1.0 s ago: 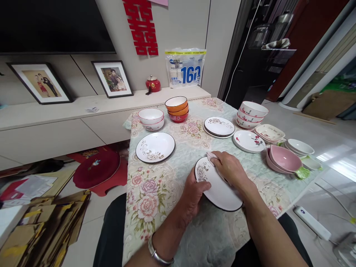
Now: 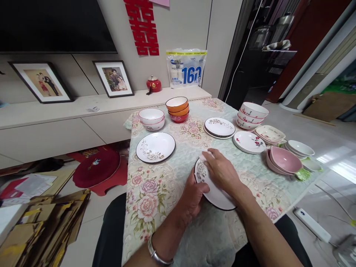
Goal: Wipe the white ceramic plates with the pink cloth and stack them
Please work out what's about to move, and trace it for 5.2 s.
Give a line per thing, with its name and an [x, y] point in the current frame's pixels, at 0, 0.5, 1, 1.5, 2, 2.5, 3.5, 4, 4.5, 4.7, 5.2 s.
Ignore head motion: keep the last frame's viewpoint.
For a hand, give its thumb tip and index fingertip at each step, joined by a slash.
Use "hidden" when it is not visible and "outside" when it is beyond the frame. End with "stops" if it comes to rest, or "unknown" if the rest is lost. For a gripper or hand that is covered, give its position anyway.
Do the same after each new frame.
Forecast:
white floral plate with dark rim: [216, 182] [214, 178] [215, 178] [215, 178] [214, 178] [213, 177] [207, 171] [206, 168] [206, 167] [204, 166] [204, 161]
pink cloth: [204, 158] [213, 156] [214, 170] [215, 173] [214, 176] [210, 184] [229, 185] [226, 171] [225, 169] [229, 169] [234, 172]
left hand: [210, 190]/[208, 164] [208, 186]/[204, 161] [208, 188]/[206, 163] [208, 190]/[207, 162] [208, 190]/[206, 162] [203, 168]/[203, 162] [202, 181]/[196, 159] [202, 180]/[195, 157] [203, 180]/[195, 155] [201, 178]/[192, 154] [198, 175]/[193, 153]
right hand: [207, 161]/[202, 153] [215, 158]/[213, 153] [211, 168]/[207, 166] [212, 170]/[207, 167] [210, 173]/[204, 171] [206, 183]/[198, 180] [217, 169]/[215, 169] [217, 156]/[216, 159] [217, 153]/[217, 156] [222, 153]/[225, 157] [230, 147]/[222, 150]

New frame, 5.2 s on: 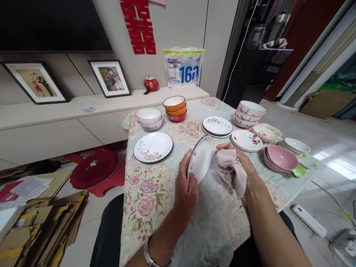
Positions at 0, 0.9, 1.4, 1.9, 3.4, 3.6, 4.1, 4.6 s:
white floral plate with dark rim: [201, 160] [202, 163] [204, 159] [197, 164] [206, 174] [207, 175] [208, 175] [210, 179]
pink cloth: [231, 171] [231, 178] [237, 177] [229, 165] [194, 153] [183, 169] [231, 186] [223, 171]
left hand: [195, 174]/[190, 152] [199, 176]/[187, 151] [188, 164]/[188, 151] [189, 163]/[183, 153] [201, 168]/[196, 159] [203, 171]/[198, 161] [203, 173]/[197, 157] [205, 177]/[200, 159]
right hand: [226, 145]/[219, 148] [217, 153]/[218, 155] [223, 154]/[222, 153] [226, 144]/[224, 148] [196, 153]/[192, 154] [186, 163]/[183, 167] [204, 150]/[201, 153] [204, 149]/[202, 155]

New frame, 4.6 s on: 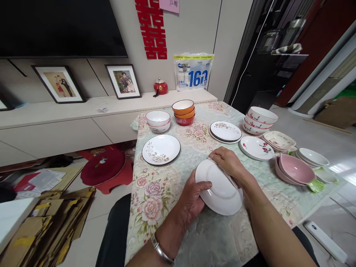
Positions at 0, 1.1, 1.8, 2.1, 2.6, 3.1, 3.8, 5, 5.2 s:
pink cloth: [231, 179] [230, 184] [230, 182] [228, 185] [232, 186] [233, 192] [242, 191] [231, 187] [225, 194]
left hand: [214, 184]/[208, 164] [216, 186]/[208, 163] [210, 179]/[203, 163] [214, 183]/[204, 164] [211, 181]/[204, 163] [212, 181]/[206, 164] [212, 181]/[207, 164] [218, 187]/[212, 168] [219, 191]/[214, 175]
right hand: [211, 155]/[210, 160] [211, 156]/[209, 160] [216, 157]/[213, 160] [211, 158]/[208, 159] [211, 164]/[208, 165] [211, 165]/[207, 167] [215, 171]/[213, 174] [213, 158]/[210, 162] [204, 167]/[202, 171]

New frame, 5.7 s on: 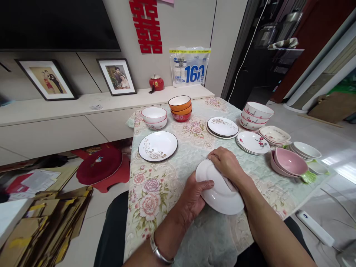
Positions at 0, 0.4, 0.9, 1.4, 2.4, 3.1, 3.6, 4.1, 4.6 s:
white floral plate with dark rim: [219, 187] [216, 182] [219, 185] [218, 186] [218, 187] [219, 186] [215, 181] stops
pink cloth: [230, 184] [229, 184] [228, 184] [226, 186] [224, 189] [226, 187] [226, 192] [234, 203] [233, 179]
right hand: [211, 155]/[210, 159] [211, 155]/[209, 158] [208, 157]/[205, 161] [203, 159]/[201, 163] [201, 162]/[200, 166] [203, 162]/[201, 165] [198, 165]/[196, 169] [196, 165]/[195, 170] [215, 152]/[211, 155]

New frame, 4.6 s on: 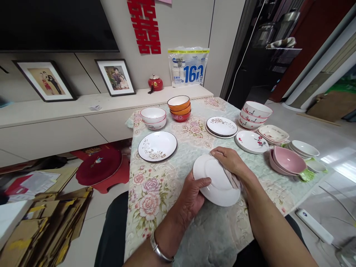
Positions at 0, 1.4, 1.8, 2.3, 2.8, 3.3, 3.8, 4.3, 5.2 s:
pink cloth: [232, 178] [228, 182] [227, 186] [230, 186] [230, 185] [229, 184] [228, 185] [228, 185] [225, 191]
left hand: [214, 181]/[207, 160] [212, 179]/[206, 162] [215, 183]/[210, 165] [214, 184]/[212, 168] stops
right hand: [213, 152]/[210, 155] [208, 156]/[205, 159] [204, 161]/[201, 166] [203, 167]/[201, 170] [205, 164]/[202, 167] [205, 160]/[202, 162] [204, 160]/[202, 162] [204, 160]/[202, 162] [200, 166]/[198, 171]

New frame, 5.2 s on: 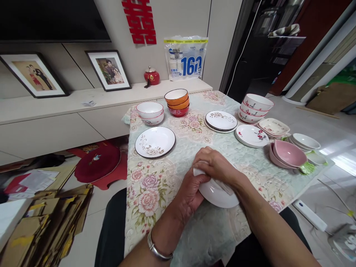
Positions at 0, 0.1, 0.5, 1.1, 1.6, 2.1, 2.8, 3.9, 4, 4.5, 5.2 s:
white floral plate with dark rim: [216, 182] [217, 182] [217, 182] [219, 180] [222, 178] [221, 178] [211, 174] [205, 166] stops
pink cloth: [224, 186] [227, 178] [224, 185] [230, 179] [247, 175] [241, 176] [221, 184] [224, 192] [232, 189] [222, 185] [218, 174]
left hand: [213, 179]/[210, 165] [213, 178]/[210, 162] [213, 179]/[209, 164] [216, 182]/[210, 159] [221, 185]/[214, 163] [221, 185]/[215, 163] [207, 166]/[203, 154] [187, 156]/[200, 155] [189, 157]/[202, 155] [191, 159]/[199, 155] [192, 159]/[195, 153]
right hand: [199, 161]/[197, 166] [205, 154]/[203, 158] [198, 161]/[196, 166] [210, 154]/[207, 156] [224, 148]/[218, 148] [217, 148]/[212, 149] [197, 155]/[191, 155] [193, 178]/[190, 183] [199, 177]/[196, 181] [195, 164]/[191, 164] [204, 152]/[201, 151]

